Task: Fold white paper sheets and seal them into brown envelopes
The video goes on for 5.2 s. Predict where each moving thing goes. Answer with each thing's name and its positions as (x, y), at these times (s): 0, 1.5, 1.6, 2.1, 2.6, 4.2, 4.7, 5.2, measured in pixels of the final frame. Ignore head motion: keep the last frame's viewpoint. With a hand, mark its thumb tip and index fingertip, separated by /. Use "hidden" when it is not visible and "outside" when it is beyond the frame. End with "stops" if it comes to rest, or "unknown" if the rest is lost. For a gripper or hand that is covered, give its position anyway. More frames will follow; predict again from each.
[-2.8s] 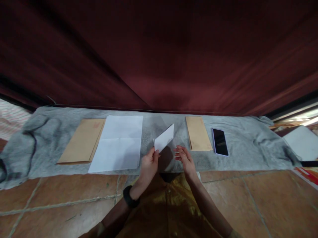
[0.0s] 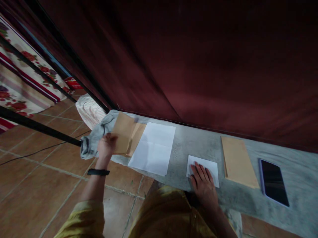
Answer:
brown envelope: hidden (172, 154) (173, 155) (177, 166) (181, 170) (182, 179) (186, 190) (180, 174)
right hand: (192, 178)/(191, 167) (186, 163)/(183, 162) (185, 163)/(183, 161) (186, 170)/(183, 169) (187, 175)/(183, 174) unknown

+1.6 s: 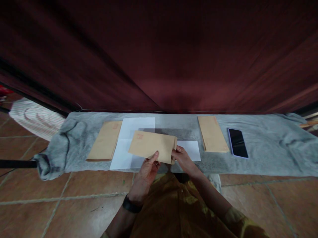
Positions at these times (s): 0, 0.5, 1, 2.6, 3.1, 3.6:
brown envelope: (152, 146) (157, 157) (161, 159) (164, 167) (169, 175) (160, 163)
left hand: (158, 151)/(158, 150) (162, 173)/(159, 146) (162, 177)/(160, 147) (160, 175)/(171, 158) (165, 183)/(180, 170) (158, 172)/(165, 151)
right hand: (167, 150)/(165, 149) (168, 157)/(166, 156) (170, 161)/(167, 161) unknown

